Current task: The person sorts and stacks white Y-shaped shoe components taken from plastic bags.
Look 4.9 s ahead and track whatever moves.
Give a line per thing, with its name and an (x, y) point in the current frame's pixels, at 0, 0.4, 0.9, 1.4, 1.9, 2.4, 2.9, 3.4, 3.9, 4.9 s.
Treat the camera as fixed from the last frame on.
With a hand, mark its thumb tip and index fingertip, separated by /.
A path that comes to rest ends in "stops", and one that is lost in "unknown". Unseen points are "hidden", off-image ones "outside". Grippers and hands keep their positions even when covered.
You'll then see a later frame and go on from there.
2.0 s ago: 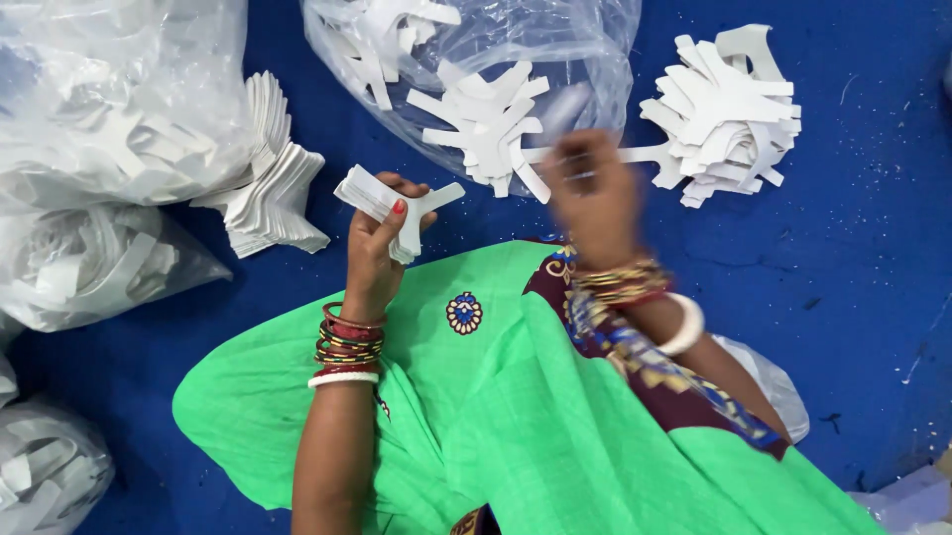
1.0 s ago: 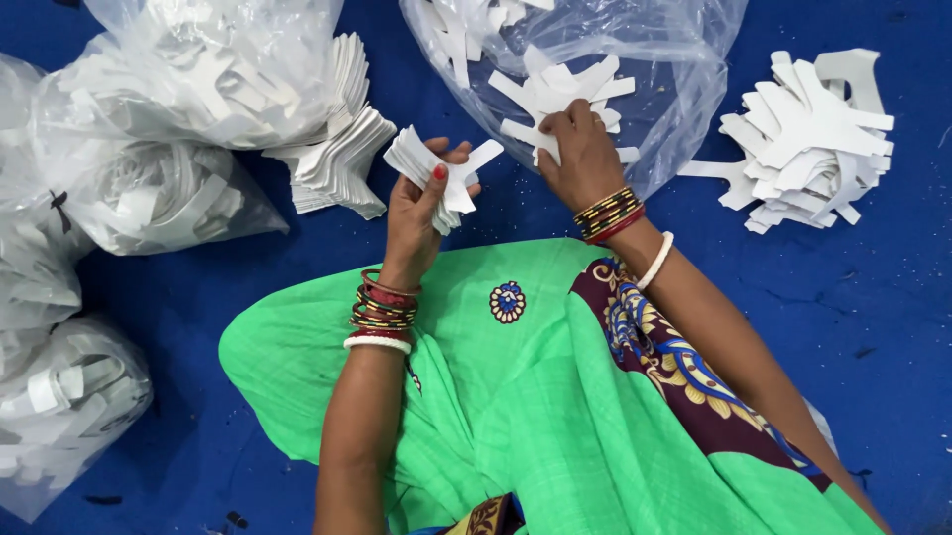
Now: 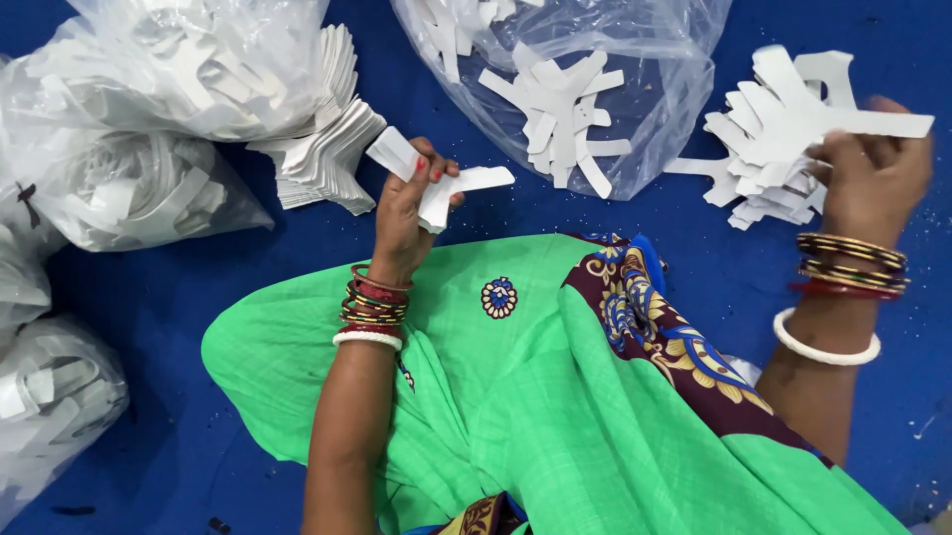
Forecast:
white Y-shaped piece: (559, 92) (556, 85) (560, 94) (449, 179) hidden hidden hidden hidden hidden hidden
white Y-shaped piece: hidden hidden hidden (558, 92) (543, 84) (480, 151) hidden hidden hidden hidden
white Y-shaped piece: hidden hidden hidden hidden hidden (543, 107) (538, 92) (443, 159) hidden hidden
white Y-shaped piece: hidden hidden hidden hidden hidden hidden hidden (554, 111) (547, 113) (749, 162)
left hand: (419, 159)/(428, 151) (425, 165)/(438, 162) (432, 166)/(448, 158) (424, 165)/(433, 153) (433, 171)/(442, 152) (442, 167)/(458, 145) (443, 166)/(446, 145) (440, 161)/(449, 141) (417, 157)/(425, 132) (438, 169)/(440, 143)
right hand: (823, 146)/(884, 114) (575, 106)/(573, 71) (586, 120)/(590, 111) (506, 174)/(493, 158) (525, 117)/(553, 76) (513, 178)/(485, 152) (511, 121)/(509, 88) (444, 154)/(433, 137) (556, 150)/(556, 108) (742, 170)/(743, 156)

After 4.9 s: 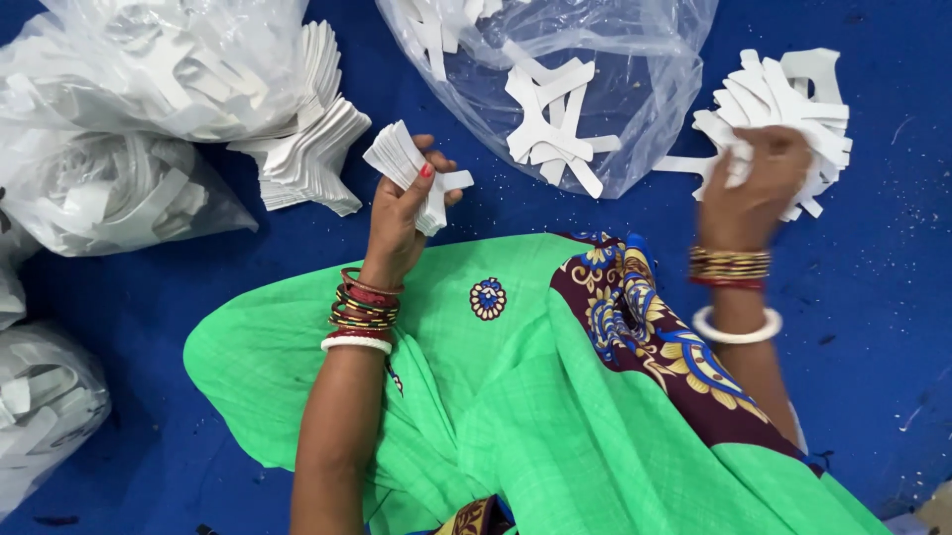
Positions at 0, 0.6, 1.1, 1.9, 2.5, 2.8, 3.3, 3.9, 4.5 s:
white Y-shaped piece: (538, 131) (538, 153) (447, 183) hidden hidden hidden hidden hidden hidden
white Y-shaped piece: (544, 89) (544, 89) (544, 89) (583, 108) (805, 125) (786, 95) stops
white Y-shaped piece: hidden (533, 85) (533, 85) (533, 85) (533, 85) (533, 85) (518, 90) (461, 138) hidden
left hand: (429, 167)/(430, 141) (418, 169)/(425, 144) (404, 172)/(437, 147) (429, 177)/(430, 153) (426, 175)/(428, 151) (427, 174)/(429, 149) (422, 176)/(431, 151) (427, 170)/(435, 143) (417, 168)/(419, 145)
right hand: (736, 157)/(737, 142) (565, 158)/(565, 147) (489, 168)/(489, 156) (578, 135)/(572, 141) (819, 183)/(810, 145) (623, 148)/(614, 131) (516, 99)/(522, 72) (479, 148)/(471, 134) (550, 160)/(544, 144)

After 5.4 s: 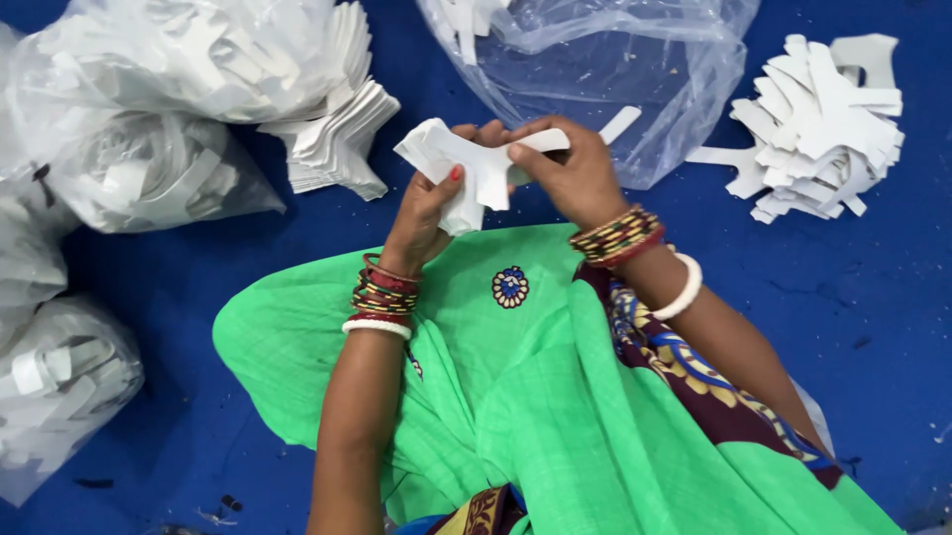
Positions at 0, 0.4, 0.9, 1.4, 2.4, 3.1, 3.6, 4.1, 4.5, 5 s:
stack of white Y-shaped pieces: (452, 172) (457, 158) (468, 162) (468, 164) (450, 173) (452, 159) (451, 152) (450, 153) stops
white Y-shaped piece: (602, 137) (603, 154) (617, 127) (842, 146) hidden hidden hidden hidden hidden hidden
bunch of loose white Y-shaped pieces: hidden (492, 2) (492, 2) (492, 2) outside (571, 104) (553, 72) stops
white Y-shaped piece: hidden hidden hidden hidden hidden hidden (536, 76) (548, 78) (555, 91) (506, 164)
left hand: (465, 169)/(476, 128) (460, 151)/(459, 124) (475, 155)/(471, 129) (475, 160)/(471, 136) (457, 166)/(459, 147) (459, 152)/(461, 131) (460, 147)/(462, 125) (457, 150)/(459, 128) (459, 145)/(463, 126) (452, 143)/(471, 142)
right hand: (513, 151)/(514, 141) (622, 141)/(628, 136) (591, 149)/(603, 146) (864, 141)/(889, 150) outside (613, 149)/(604, 99) (508, 122)/(537, 81) (527, 86)/(548, 75) (566, 74)/(568, 92) (525, 160)/(513, 161)

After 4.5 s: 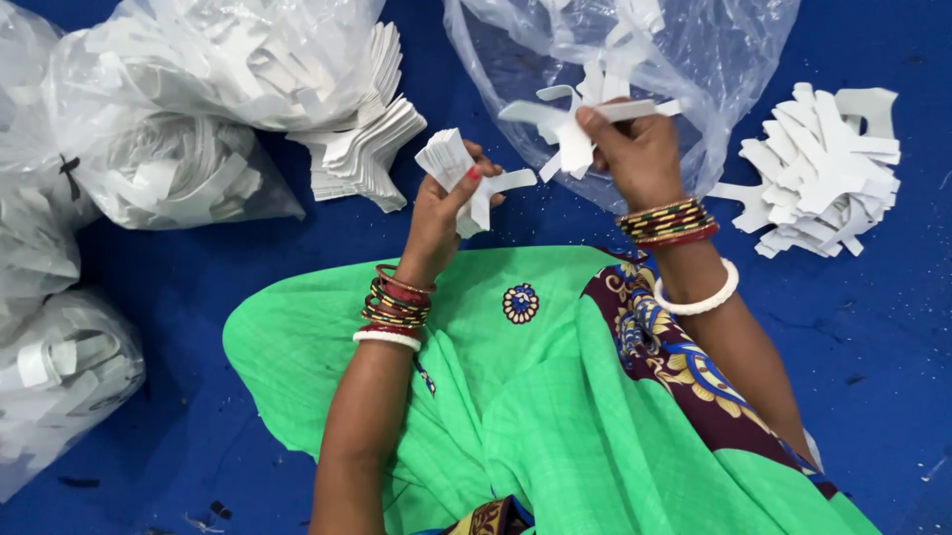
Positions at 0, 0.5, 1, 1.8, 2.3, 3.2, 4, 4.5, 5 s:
stack of white Y-shaped pieces: (467, 178) (461, 181) (440, 171) (438, 181) (443, 184) (449, 182) (461, 179) (451, 182) (445, 179)
bunch of loose white Y-shaped pieces: (592, 111) (592, 111) (592, 111) (592, 111) (592, 111) (592, 111) (592, 111) (601, 134) (566, 186)
white Y-shaped piece: (574, 125) (520, 191) (784, 183) hidden hidden hidden hidden hidden hidden
white Y-shaped piece: hidden (562, 122) (562, 122) (562, 114) (873, 145) (868, 169) stops
white Y-shaped piece: hidden hidden hidden hidden (591, 131) (592, 145) (494, 181) hidden hidden
left hand: (475, 169)/(479, 150) (469, 167)/(487, 167) (436, 146)/(456, 149) (431, 156)/(452, 160) (437, 159)/(455, 161) (449, 162)/(462, 158) (468, 167)/(483, 148) (456, 172)/(462, 147) (459, 173)/(460, 147)
right hand: (586, 110)/(586, 126) (539, 189)/(527, 188) (783, 199)/(792, 195) (557, 135)/(577, 128) (861, 168)/(825, 148) (608, 173)/(627, 162) (529, 172)/(531, 169) (606, 106)/(630, 83) (559, 149)/(546, 106)

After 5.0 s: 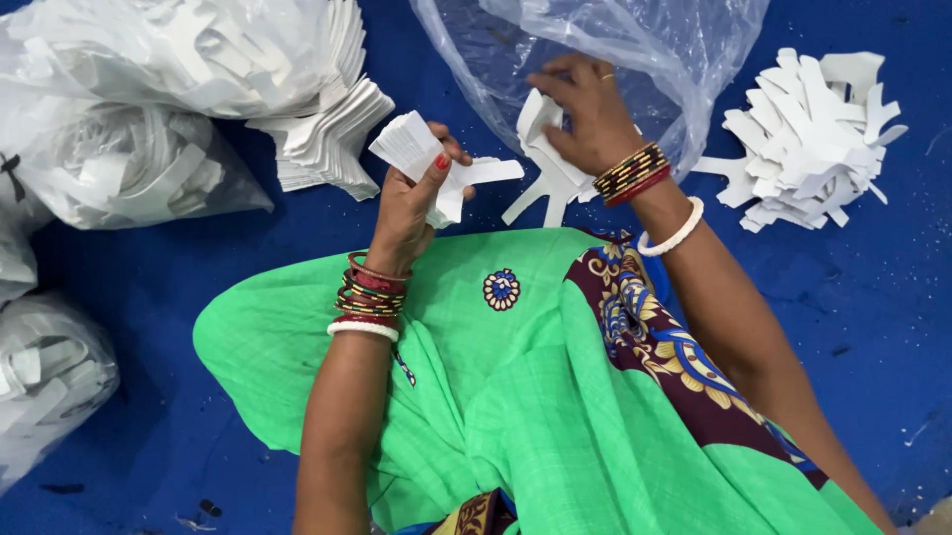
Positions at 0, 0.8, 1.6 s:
white Y-shaped piece: (538, 119) (546, 111) (462, 167)
right hand: (549, 127)/(533, 83) (555, 114)/(560, 108) (506, 151)/(505, 146)

